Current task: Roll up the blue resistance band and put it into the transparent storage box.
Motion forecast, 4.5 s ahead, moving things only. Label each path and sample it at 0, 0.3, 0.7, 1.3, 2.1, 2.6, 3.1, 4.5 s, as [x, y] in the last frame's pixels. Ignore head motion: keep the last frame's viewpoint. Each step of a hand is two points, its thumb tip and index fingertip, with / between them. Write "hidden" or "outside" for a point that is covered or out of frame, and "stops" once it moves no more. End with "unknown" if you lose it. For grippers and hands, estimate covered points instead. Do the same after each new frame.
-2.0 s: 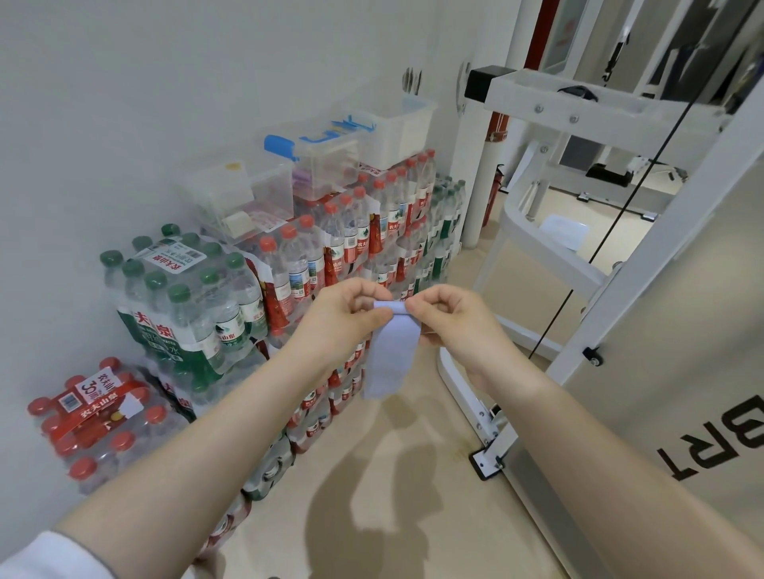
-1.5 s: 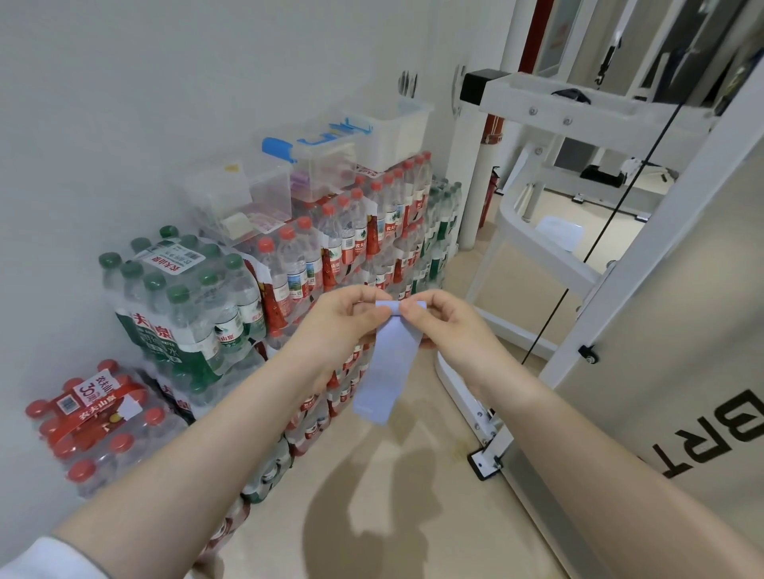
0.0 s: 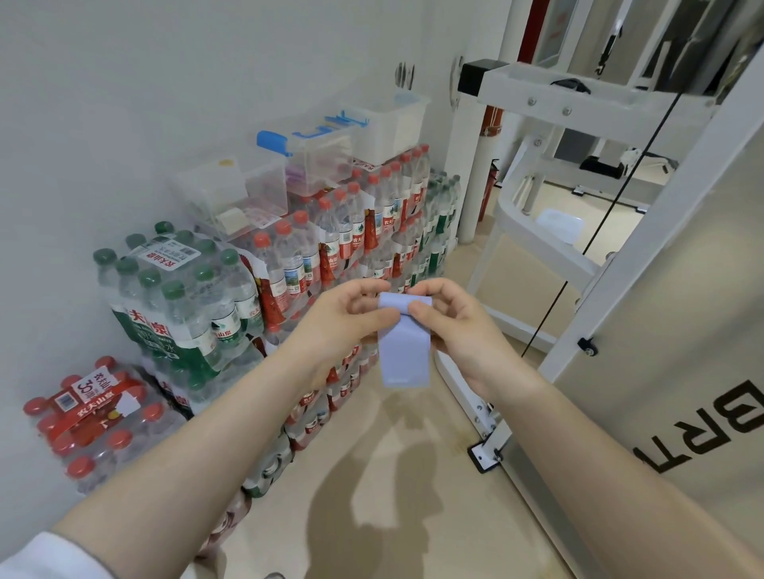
light blue resistance band: [405, 338] [410, 341] [426, 337] [431, 359] [418, 339] [418, 326] [436, 307] [409, 73]
left hand: [395, 307]/[398, 294] [398, 305]/[405, 315] [407, 337]/[407, 316] [416, 379]/[441, 316] [404, 319]/[399, 317] [401, 318]/[413, 319] [434, 318]/[425, 300] [393, 107]/[382, 107]
right hand: [408, 301]/[409, 297] [415, 319]/[415, 297] [417, 309]/[414, 291] [410, 345]/[402, 321] [418, 318]/[414, 307] [420, 334]/[416, 312] [435, 308]/[423, 304] [406, 79]/[406, 68]

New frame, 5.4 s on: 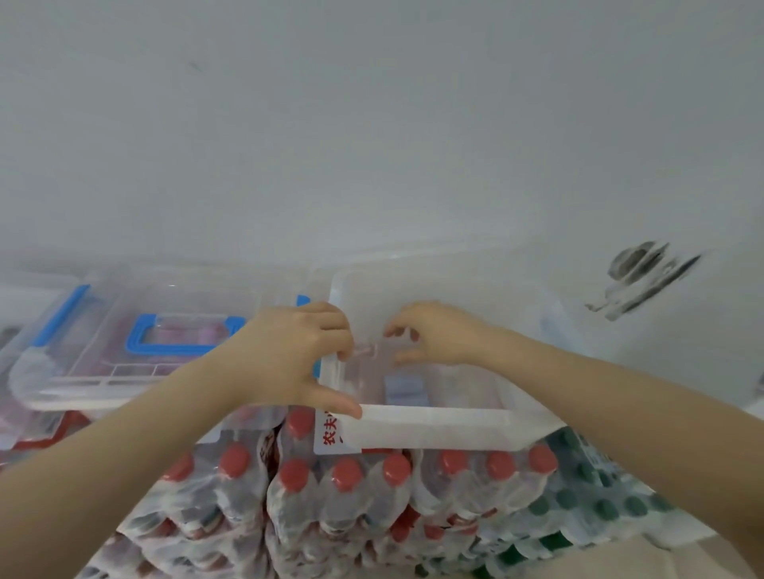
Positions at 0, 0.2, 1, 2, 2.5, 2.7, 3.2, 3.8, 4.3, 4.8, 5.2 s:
translucent white lid with blue handle: [430, 293] [414, 298] [451, 280] [458, 333] [458, 329] [455, 327] [454, 323] [449, 325] [462, 335] [468, 343] [472, 338]
translucent white storage box: [442, 376] [442, 376] [442, 376] [442, 376] [442, 376] [442, 376] [442, 376] [442, 376] [442, 376] [442, 376] [454, 400]
left hand: [367, 403]/[338, 366] [366, 405]/[339, 370] [350, 417]/[343, 354] [351, 412]/[351, 383] [353, 414]/[380, 369] [374, 416]/[394, 362] [514, 405]/[534, 335] [509, 388]/[527, 323] [319, 365]/[329, 386] [373, 371]/[353, 344] [353, 345]/[353, 320]
right hand: [389, 359]/[385, 333] [431, 261]/[425, 250] [486, 230]/[476, 215] [438, 414]/[451, 385] [517, 410]/[539, 388] [514, 415]/[537, 374] [563, 344]/[567, 355] [582, 332]/[581, 331] [353, 411]/[377, 382] [375, 428]/[388, 388] [447, 414]/[475, 385]

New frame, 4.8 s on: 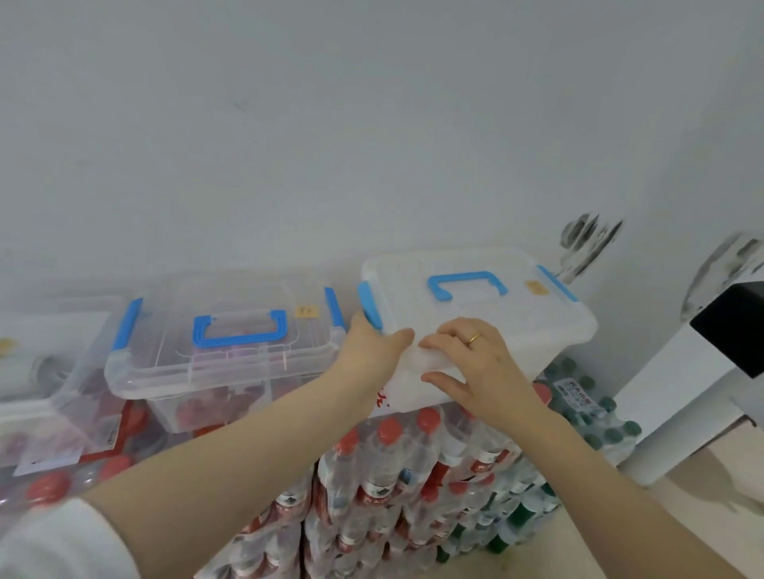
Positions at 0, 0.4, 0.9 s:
translucent white lid with blue handle: [475, 298] [477, 296] [462, 279]
translucent white storage box: [472, 352] [470, 352] [454, 331]
left hand: [412, 326]/[386, 314] [389, 312]/[383, 295] [421, 333]/[417, 296]
right hand: [422, 368]/[425, 337] [472, 351]/[486, 329] [457, 329]/[474, 308]

